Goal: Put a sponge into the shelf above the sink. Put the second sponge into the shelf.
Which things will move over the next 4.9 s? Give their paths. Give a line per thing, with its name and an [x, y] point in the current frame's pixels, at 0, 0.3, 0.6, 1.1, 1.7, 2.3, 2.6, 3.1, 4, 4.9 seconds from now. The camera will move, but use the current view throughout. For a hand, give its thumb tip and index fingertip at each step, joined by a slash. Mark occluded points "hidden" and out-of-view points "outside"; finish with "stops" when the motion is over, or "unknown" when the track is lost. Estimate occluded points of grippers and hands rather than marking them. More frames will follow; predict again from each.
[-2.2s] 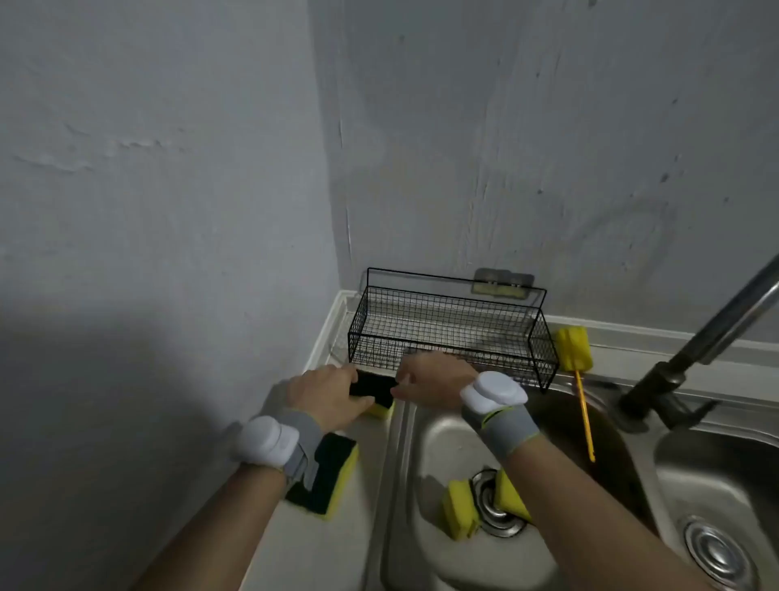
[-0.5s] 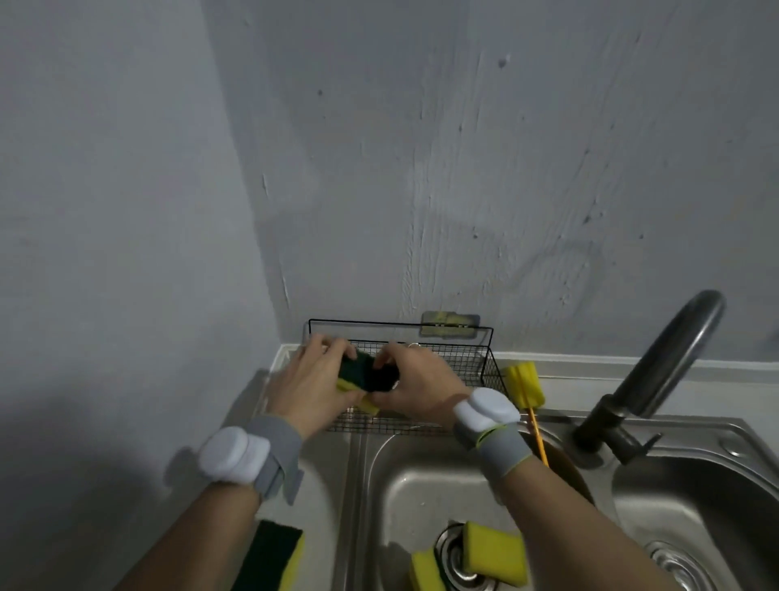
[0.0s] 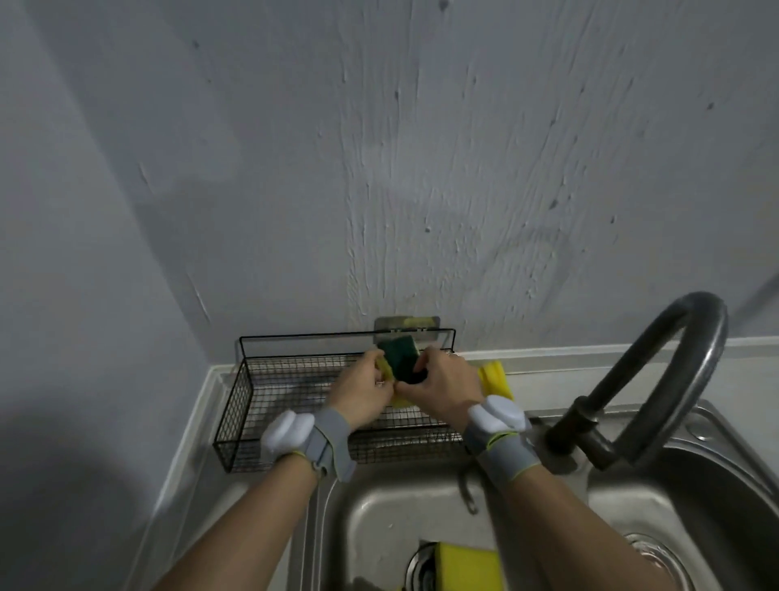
yellow sponge with green scouring pad: [400, 363] [410, 381] [421, 384] [426, 381] [429, 396] [432, 412] stops
yellow sponge with green scouring pad: outside outside outside outside outside outside outside outside [364, 371] [392, 398]
left hand: [393, 378]/[384, 352] [400, 389]/[401, 381] [416, 392]/[415, 381] [425, 391]/[427, 385] [387, 379]/[392, 369] [232, 556]/[220, 518] outside/[183, 588] outside [364, 376]/[346, 333] [391, 401]/[378, 371]
right hand: [392, 380]/[417, 364] [397, 394]/[419, 392] [417, 396]/[429, 401] [440, 389]/[439, 395] [397, 378]/[409, 379] [251, 519]/[273, 515] outside/[238, 581] outside/[237, 582] [374, 354]/[387, 336] [404, 385]/[405, 369]

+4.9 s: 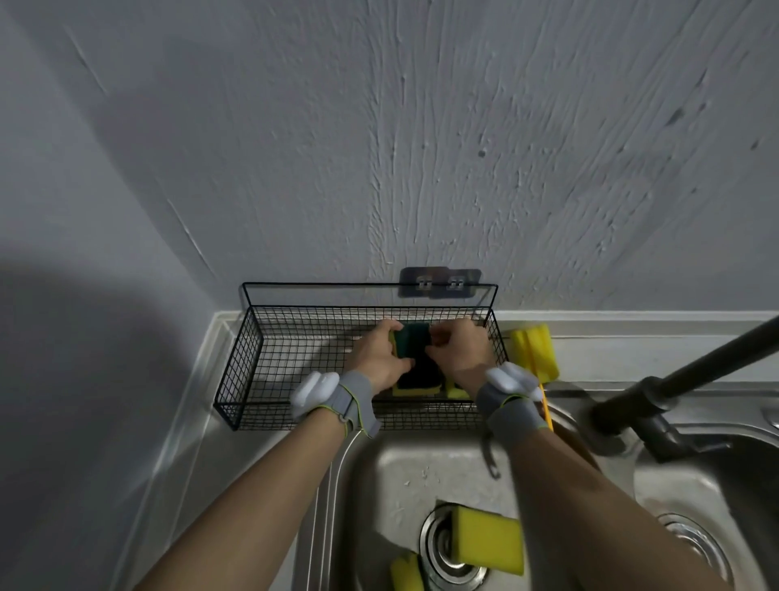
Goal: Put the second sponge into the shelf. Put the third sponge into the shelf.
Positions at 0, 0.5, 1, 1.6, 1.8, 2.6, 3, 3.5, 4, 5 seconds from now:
yellow sponge with green scouring pad: [408, 574] [408, 574] [408, 574] [408, 574] [422, 571] [415, 460] [398, 391] [373, 352] stops
left hand: [415, 362]/[402, 327] [421, 355]/[409, 328] [435, 425]/[433, 391] outside/[417, 538] outside/[420, 553] [439, 536]/[415, 461] [429, 455]/[399, 372] [380, 380]/[360, 356] [380, 381]/[364, 354] [425, 393]/[423, 364]
right hand: [432, 346]/[433, 327] [438, 343]/[432, 332] [470, 402]/[464, 386] [439, 571]/[439, 540] outside/[425, 560] [422, 456]/[426, 479] [416, 373]/[413, 369] [379, 349]/[387, 331] [374, 358]/[379, 346] [437, 370]/[426, 356]

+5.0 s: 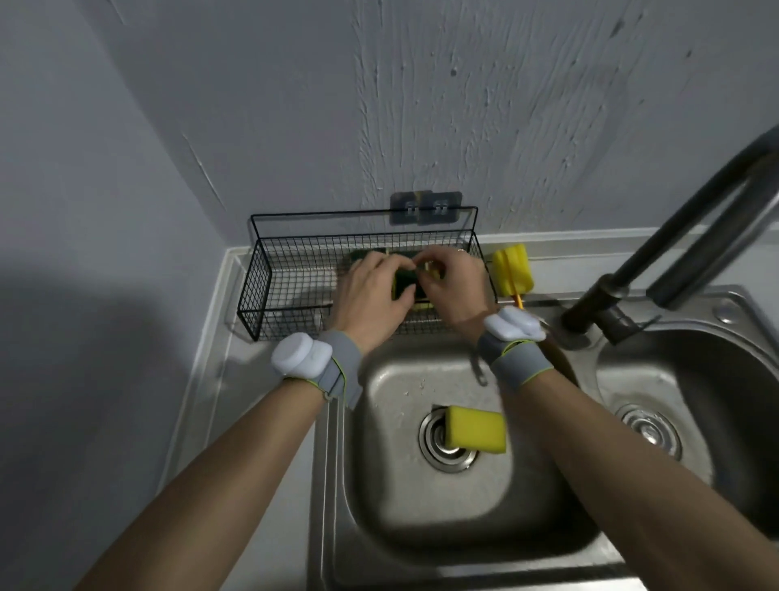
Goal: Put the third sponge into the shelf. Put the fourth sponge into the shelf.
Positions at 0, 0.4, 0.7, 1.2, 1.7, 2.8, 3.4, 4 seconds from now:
yellow sponge with green scouring pad: [475, 429] [475, 429] [475, 429] [470, 426] [449, 412] [331, 254] [328, 280] [331, 277]
left hand: [413, 285]/[411, 264] [474, 394]/[470, 369] [467, 437]/[462, 404] [457, 441]/[458, 406] [450, 420]/[437, 390] [327, 246]/[311, 246] [320, 275]/[312, 274] [333, 258]/[323, 249]
right hand: [423, 269]/[413, 260] [498, 352]/[489, 341] [484, 426]/[475, 402] [476, 436]/[466, 402] [451, 420]/[444, 395] [361, 254]/[353, 246] [340, 283]/[341, 265] [357, 263]/[352, 256]

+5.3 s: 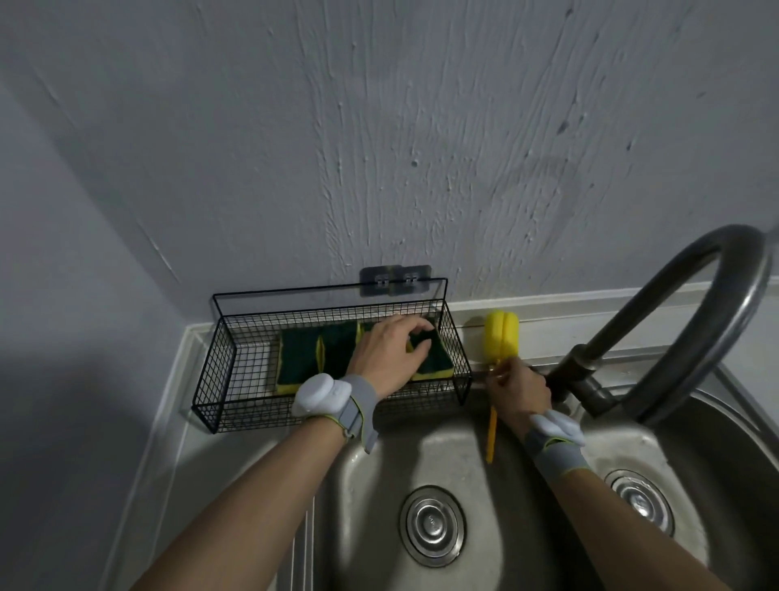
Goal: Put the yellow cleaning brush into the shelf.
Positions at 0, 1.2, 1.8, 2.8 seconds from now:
yellow sponge brush with orange handle: [498, 369] [316, 307] [221, 314] [226, 329]
left hand: [429, 338]/[431, 325] [314, 344]/[313, 321] [224, 335]/[222, 329] [246, 352]/[240, 349]
right hand: [488, 375]/[495, 375] [304, 309]/[302, 310] [246, 364]/[257, 338] [264, 350]/[261, 343]

